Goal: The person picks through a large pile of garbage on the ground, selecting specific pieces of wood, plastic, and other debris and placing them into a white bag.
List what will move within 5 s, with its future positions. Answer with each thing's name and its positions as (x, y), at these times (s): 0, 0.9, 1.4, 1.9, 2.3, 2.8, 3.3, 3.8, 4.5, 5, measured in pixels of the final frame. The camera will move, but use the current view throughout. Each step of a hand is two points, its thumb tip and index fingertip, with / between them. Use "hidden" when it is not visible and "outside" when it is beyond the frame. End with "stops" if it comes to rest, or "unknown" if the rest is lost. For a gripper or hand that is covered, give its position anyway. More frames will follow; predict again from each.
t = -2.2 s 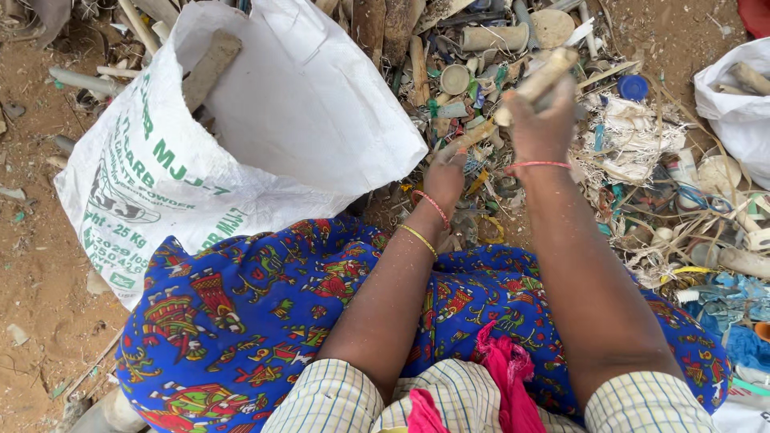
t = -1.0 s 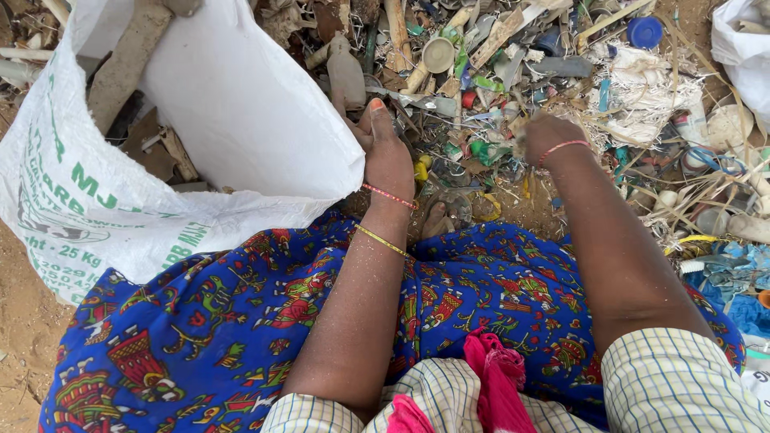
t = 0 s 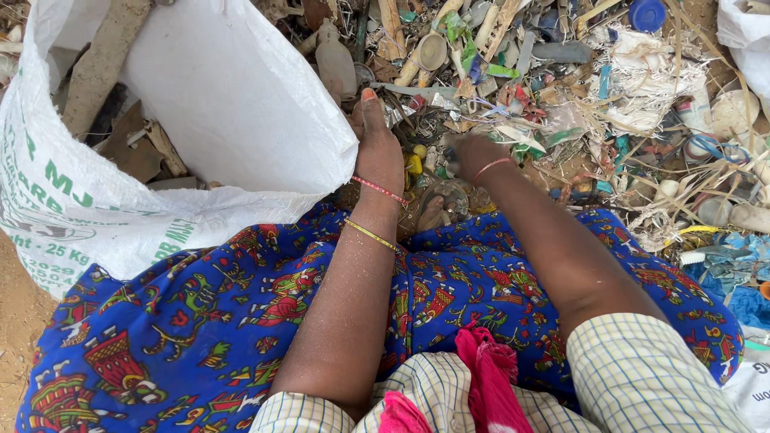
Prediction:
small grey pipe fitting: hidden hidden (508, 133) (456, 135) (434, 134) (429, 139) (435, 148) hidden hidden hidden
cream plastic shard: hidden hidden hidden hidden hidden hidden hidden hidden (519, 138) (433, 119)
tuft of light blue fibres: hidden hidden hidden hidden (487, 128) (498, 122) (497, 110) (497, 110) (493, 137) (544, 107)
left hand: (372, 99)/(360, 97) (381, 98)/(360, 92) (456, 147)/(453, 113) (471, 154)/(449, 125) (450, 143)/(445, 123) (444, 150)/(439, 134) (450, 161)/(439, 146) (455, 155)/(440, 154) (472, 154)/(466, 134) (456, 127)/(447, 84)
right hand: (458, 164)/(459, 147) (517, 150)/(510, 138) (508, 157)/(505, 134) (509, 126)/(518, 112) (496, 143)/(501, 130) (542, 149)/(531, 140) (505, 167)/(490, 158) (520, 107)/(517, 106) (535, 111)/(527, 103) (465, 154)/(457, 142)

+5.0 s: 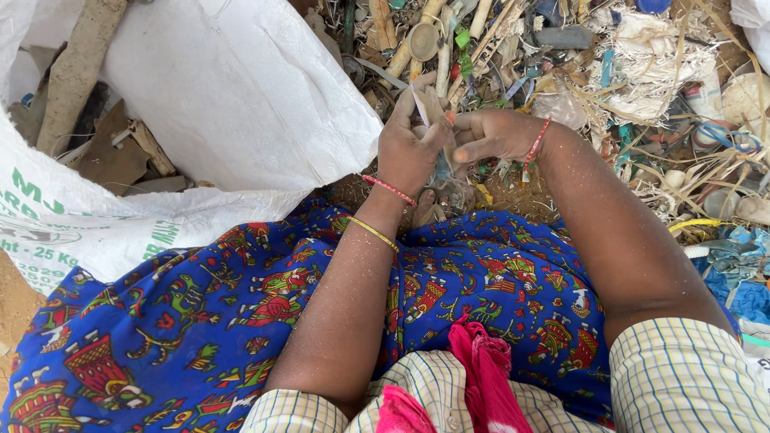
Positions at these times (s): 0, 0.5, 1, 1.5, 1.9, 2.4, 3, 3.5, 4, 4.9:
cream plastic shard: (421, 108) (432, 141) (434, 125) (444, 125) (440, 117) (428, 118) (423, 115) (416, 121) (425, 122) (399, 102)
tuft of light blue fibres: (537, 92) (588, 60) (666, 107) (744, 154) outside hidden hidden hidden hidden hidden
left hand: (445, 116)/(434, 72) (424, 157)/(419, 125) (454, 140)/(435, 94) (467, 141)/(447, 100) (468, 134)/(451, 98) (443, 133)/(426, 93) (443, 128)/(418, 87) (442, 132)/(424, 95) (444, 140)/(431, 115) (433, 133)/(430, 118)
right hand: (457, 144)/(449, 132) (605, 29)/(600, 35) (493, 140)/(488, 103) (721, 137)/(731, 124) outside (692, 149)/(704, 115) (493, 152)/(480, 137) (507, 128)/(509, 127) (498, 125)/(498, 116) (506, 125)/(525, 131)

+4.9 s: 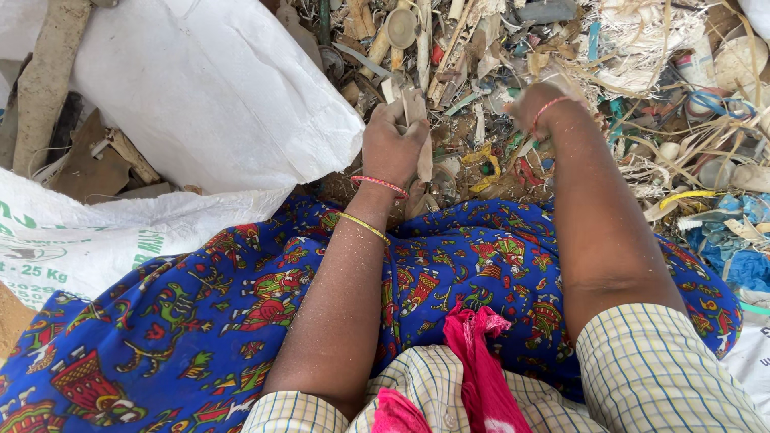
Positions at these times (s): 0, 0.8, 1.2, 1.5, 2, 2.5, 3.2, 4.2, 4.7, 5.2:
flat beige strip with black lettering: (455, 51) (455, 51) (455, 51) (455, 51) (455, 51) (455, 51) (466, 19) (428, 97) (426, 114) (414, 108)
white plastic ring: hidden (331, 58) (334, 58) (339, 58) (344, 61) (352, 68) hidden hidden hidden hidden
flat grey-brown plastic shard: (417, 130) (382, 94) (382, 90) (389, 93) (392, 97) (397, 101) (428, 132) (429, 120) stops
left hand: (426, 121)/(422, 105) (384, 77)/(363, 45) (387, 79)/(369, 50) (394, 79)/(382, 65) (397, 84)/(380, 54) (403, 95)/(398, 84) (432, 108)/(425, 101) (428, 97)/(426, 96) (415, 85)/(416, 88) (413, 88)/(411, 81)
right hand: (501, 108)/(521, 113) (399, 161)/(388, 153) (499, 149)/(485, 121) (487, 135)/(478, 127) (470, 155)/(471, 148) (502, 125)/(498, 100) (520, 37)/(517, 10) (490, 98)/(481, 75) (484, 133)/(469, 111) (465, 115)/(465, 119)

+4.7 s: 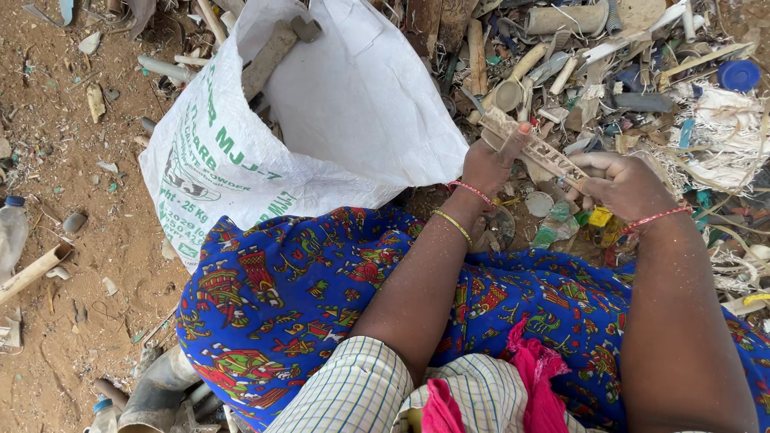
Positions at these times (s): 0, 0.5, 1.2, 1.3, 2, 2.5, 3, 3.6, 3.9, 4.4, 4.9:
flat beige strip with black lettering: (537, 150) (529, 143) (545, 146) (545, 145) (577, 137) hidden hidden (277, 99) stops
flat grey-brown plastic shard: (534, 166) (532, 165) (512, 145) (513, 145) (562, 124) hidden hidden hidden hidden hidden hidden
green and white pipe fitting: hidden hidden hidden hidden hidden (460, 115) (536, 150) (564, 137) (561, 134) (568, 136) (574, 139)
left hand: (525, 132)/(520, 137) (524, 132)/(519, 129) (538, 147)/(531, 146) (542, 151)/(534, 144) (524, 120)/(538, 112) (428, 88)/(443, 70) (520, 110)/(543, 110) (559, 145)/(566, 113) (567, 162)/(567, 118) (537, 133)/(554, 135) (534, 117)/(529, 102)
right hand: (576, 184)/(564, 165) (561, 166)/(560, 170) (543, 169)/(541, 145) (541, 165)/(537, 146) (565, 142)/(566, 124) (472, 81)/(469, 70) (531, 165)/(542, 128) (582, 130)/(565, 128) (584, 121)/(560, 136) (554, 126)/(549, 135) (603, 122)/(562, 141)

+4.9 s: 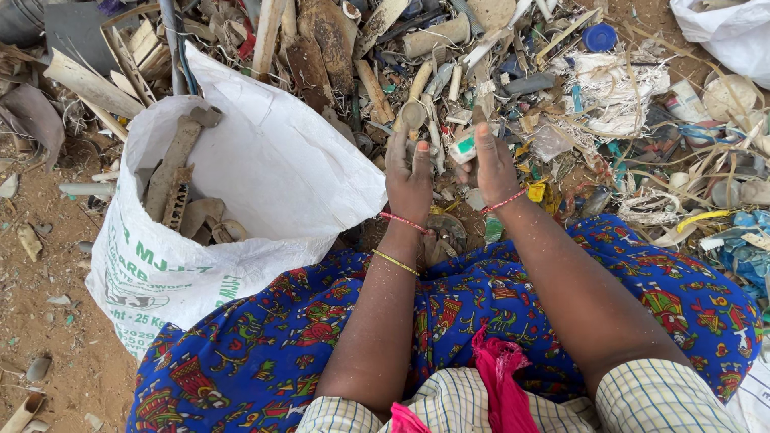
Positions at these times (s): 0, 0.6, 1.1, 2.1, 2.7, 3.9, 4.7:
green and white pipe fitting: (464, 147) (455, 150) (455, 152) (452, 155) (443, 168) (456, 168) (439, 167)
left hand: (419, 140)/(414, 126) (448, 161)/(445, 152) (446, 164)/(433, 157) (444, 166)/(431, 157) (434, 157)/(429, 158) (457, 171)/(451, 149) (432, 151)/(437, 138)
right hand: (480, 126)/(457, 150) (449, 148)/(460, 150) (438, 154)/(465, 155) (434, 153)/(468, 158) (444, 153)/(460, 161) (456, 140)/(463, 169) (448, 140)/(433, 156)

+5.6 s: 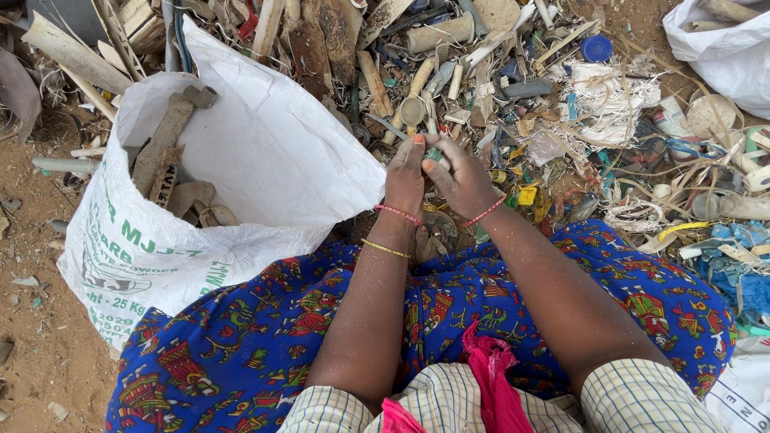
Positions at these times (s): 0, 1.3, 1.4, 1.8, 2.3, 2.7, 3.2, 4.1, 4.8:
green and white pipe fitting: (436, 158) (467, 155) (464, 158) (466, 167) (467, 171) (467, 166) (463, 155) (462, 162) (466, 165)
left hand: (417, 139)/(434, 139) (465, 165)/(456, 137) (469, 170)/(459, 141) (477, 181)/(453, 154) (458, 162)/(454, 155) (470, 171)/(465, 149) (455, 158)/(460, 176) (463, 164)/(469, 175) (464, 171)/(467, 178)
right hand: (429, 160)/(434, 149) (475, 130)/(462, 147) (472, 134)/(460, 149) (467, 143)/(464, 163) (467, 141)/(465, 162) (472, 131)/(464, 160) (480, 127)/(462, 142) (474, 129)/(458, 153) (473, 131)/(468, 151)

